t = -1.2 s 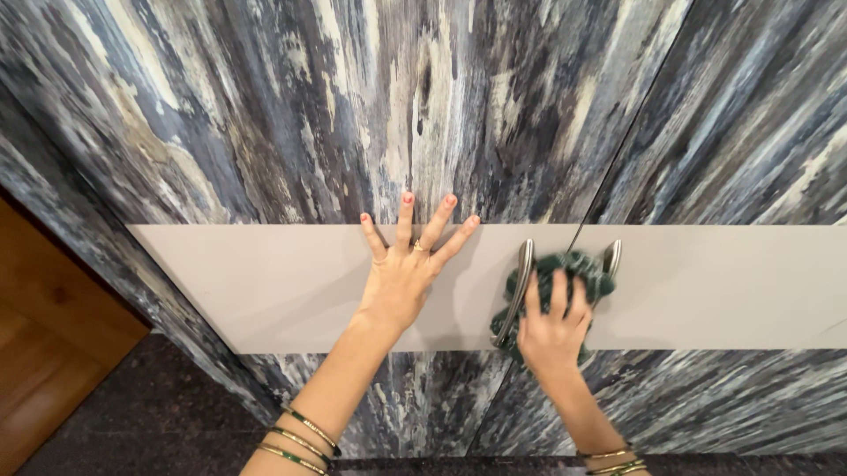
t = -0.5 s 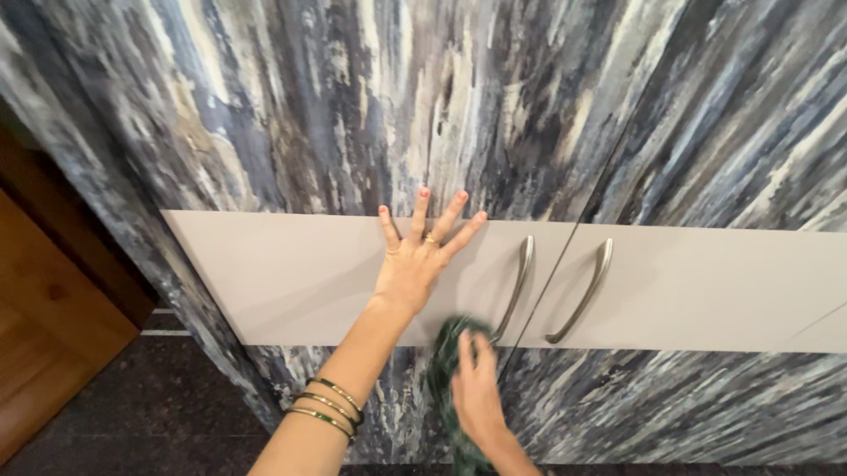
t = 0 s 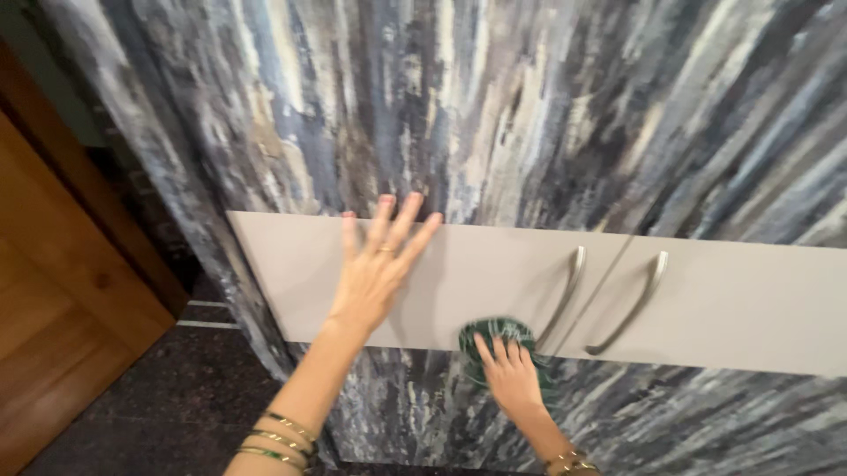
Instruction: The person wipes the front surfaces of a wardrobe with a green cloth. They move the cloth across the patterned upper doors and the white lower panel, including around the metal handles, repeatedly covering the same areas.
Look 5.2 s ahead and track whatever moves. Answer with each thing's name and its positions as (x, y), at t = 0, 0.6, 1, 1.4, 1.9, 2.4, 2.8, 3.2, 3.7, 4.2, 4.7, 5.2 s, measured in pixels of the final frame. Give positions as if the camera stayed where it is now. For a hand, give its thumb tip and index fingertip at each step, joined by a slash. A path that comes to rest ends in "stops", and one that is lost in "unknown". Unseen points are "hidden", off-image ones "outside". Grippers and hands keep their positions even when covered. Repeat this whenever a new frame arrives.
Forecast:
green checked cloth: (500, 352) (422, 300) (456, 282) (339, 323) (315, 239) (363, 357) (506, 355) (391, 304) (504, 365) (567, 372) (593, 305) (595, 310)
left hand: (391, 259)/(434, 212) (258, 301)/(235, 214) (242, 304)/(250, 222) (243, 303)/(249, 224) (242, 306)/(246, 229) (224, 286)/(239, 222) (230, 283)/(248, 238) (259, 299)/(243, 236) (357, 303)/(395, 246) (415, 299)/(459, 244) (471, 300)/(516, 239) (509, 278)/(577, 245)
right hand: (486, 362)/(478, 327) (392, 311)/(376, 276) (415, 292)/(424, 246) (319, 330)/(284, 307) (288, 252)/(261, 209) (363, 362)/(318, 352) (480, 364)/(459, 328) (378, 322)/(345, 283) (503, 380)/(475, 351) (559, 391)/(535, 363) (569, 331)/(590, 296) (572, 323)/(576, 288)

